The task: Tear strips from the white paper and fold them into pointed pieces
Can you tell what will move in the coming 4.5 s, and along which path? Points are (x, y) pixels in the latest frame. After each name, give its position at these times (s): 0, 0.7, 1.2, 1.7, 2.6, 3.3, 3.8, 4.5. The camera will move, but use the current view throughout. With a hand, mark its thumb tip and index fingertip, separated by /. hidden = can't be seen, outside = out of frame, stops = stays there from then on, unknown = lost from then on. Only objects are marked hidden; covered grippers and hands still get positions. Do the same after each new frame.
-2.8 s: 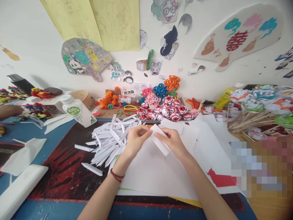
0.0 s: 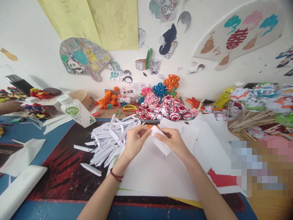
small folded white paper piece: (160, 140) (160, 140) (160, 142) (159, 146) (160, 144) (159, 123) (159, 124) (157, 121)
left hand: (151, 130)/(151, 132) (152, 132)/(152, 135) (152, 132)/(152, 136) (151, 134)/(151, 138) (152, 130)/(151, 133) (151, 129)/(148, 131) (155, 133)/(153, 138) (152, 136)/(156, 130)
right hand: (156, 134)/(154, 136) (156, 135)/(155, 137) (154, 135)/(155, 139) (154, 135)/(154, 139) (156, 132)/(153, 137) (154, 133)/(152, 134) (157, 131)/(158, 136) (160, 128)/(161, 136)

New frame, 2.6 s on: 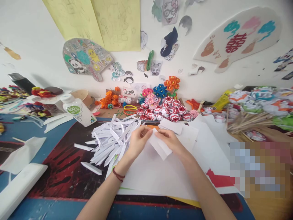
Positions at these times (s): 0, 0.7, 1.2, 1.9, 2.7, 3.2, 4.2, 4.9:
small folded white paper piece: (160, 144) (160, 124) (159, 124) (157, 121) (154, 122) (154, 122) (156, 124) (158, 125)
left hand: (152, 130)/(152, 133) (152, 129)/(149, 131) (155, 133)/(154, 137) (153, 136)/(157, 130) stops
right hand: (156, 132)/(153, 137) (155, 133)/(152, 134) (157, 131)/(158, 136) (160, 128)/(161, 136) (158, 131)/(159, 138) (156, 135)/(155, 138) stops

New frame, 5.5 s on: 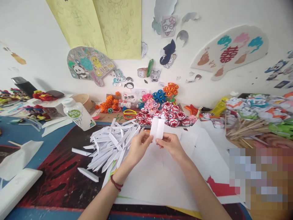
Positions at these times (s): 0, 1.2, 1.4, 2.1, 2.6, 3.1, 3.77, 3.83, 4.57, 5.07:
small folded white paper piece: (157, 129) (159, 127) (159, 127) (160, 126) (160, 130) (161, 133) (155, 142) stops
left hand: (153, 136)/(151, 138) (157, 139)/(155, 145) (157, 139)/(154, 146) (156, 139)/(154, 146) (154, 137)/(153, 143) (153, 137)/(153, 142) (148, 135)/(147, 138) (148, 135)/(146, 139) (149, 133)/(148, 135) (152, 136)/(150, 138)
right hand: (156, 140)/(154, 140) (158, 137)/(157, 139) (158, 138)/(157, 140) (158, 137)/(157, 139) (156, 138)/(155, 141) (156, 138)/(154, 140) (152, 141)/(152, 146) (152, 140)/(153, 145) (153, 139)/(155, 145) (153, 140)/(158, 148)

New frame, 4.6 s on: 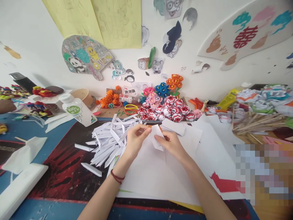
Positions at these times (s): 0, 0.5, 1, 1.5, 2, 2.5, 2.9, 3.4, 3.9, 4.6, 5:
small folded white paper piece: (158, 137) (158, 139) (159, 140) (159, 141) (159, 141) (160, 140) (160, 140) (160, 139) (159, 139) (162, 136) (166, 134)
left hand: (151, 129)/(150, 131) (154, 133)/(152, 134) (155, 134)/(151, 137) (155, 135)/(152, 137) (155, 135)/(151, 137) (155, 133)/(153, 135) (153, 131)/(152, 135) (152, 132)/(151, 137) (151, 132)/(151, 137) (154, 135)/(153, 139) (154, 134)/(154, 137)
right hand: (155, 136)/(157, 142) (155, 137)/(161, 144) (155, 136)/(162, 144) (155, 136)/(162, 144) (155, 136)/(164, 144) (156, 137)/(159, 143) (156, 137)/(160, 144) (156, 137)/(160, 144) (156, 137)/(159, 144) (159, 134)/(162, 142) (163, 132)/(170, 140)

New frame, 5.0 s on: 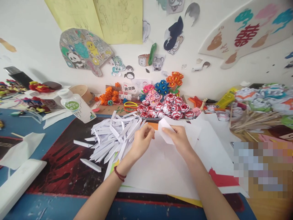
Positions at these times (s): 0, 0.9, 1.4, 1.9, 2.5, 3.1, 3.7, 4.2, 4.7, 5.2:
small folded white paper piece: (166, 131) (160, 126) (157, 120) stops
left hand: (154, 130)/(153, 134) (154, 129)/(152, 133) (155, 131)/(155, 135) (153, 133)/(157, 131) (156, 134)/(157, 135) (156, 131)/(155, 132) (153, 130)/(152, 133) (154, 131)/(153, 134) (154, 128)/(150, 125) (157, 130)/(154, 136)
right hand: (163, 129)/(170, 136) (154, 132)/(153, 133) (160, 128)/(160, 134) (162, 128)/(161, 133) (161, 128)/(161, 133) (160, 129)/(162, 135) (159, 132)/(159, 136) stops

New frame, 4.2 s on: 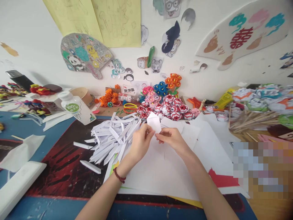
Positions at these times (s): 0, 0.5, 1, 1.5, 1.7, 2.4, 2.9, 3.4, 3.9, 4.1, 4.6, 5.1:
small folded white paper piece: (154, 123) (155, 122) (154, 122) (155, 123) (155, 122) (156, 123) (155, 125) (155, 125) (156, 124) (155, 125) (152, 124) (161, 131)
left hand: (152, 132)/(152, 134) (153, 128)/(149, 126) (156, 131)/(153, 136) (155, 131)/(150, 137) (156, 130)/(151, 137) (158, 132)/(157, 135) (154, 135)/(154, 137) (153, 133)/(151, 135) (151, 128)/(150, 133) (154, 130)/(152, 135) (150, 128)/(147, 133) (160, 135)/(157, 141)
right hand: (155, 135)/(156, 137) (157, 133)/(158, 136) (157, 133)/(156, 136) (156, 136)/(155, 138) (155, 136)/(155, 137) (156, 135)/(155, 137) (156, 136)/(156, 138) (157, 137)/(157, 138) (156, 136)/(156, 137) (155, 137)/(155, 138) (155, 137)/(156, 139) (162, 125)/(158, 130)

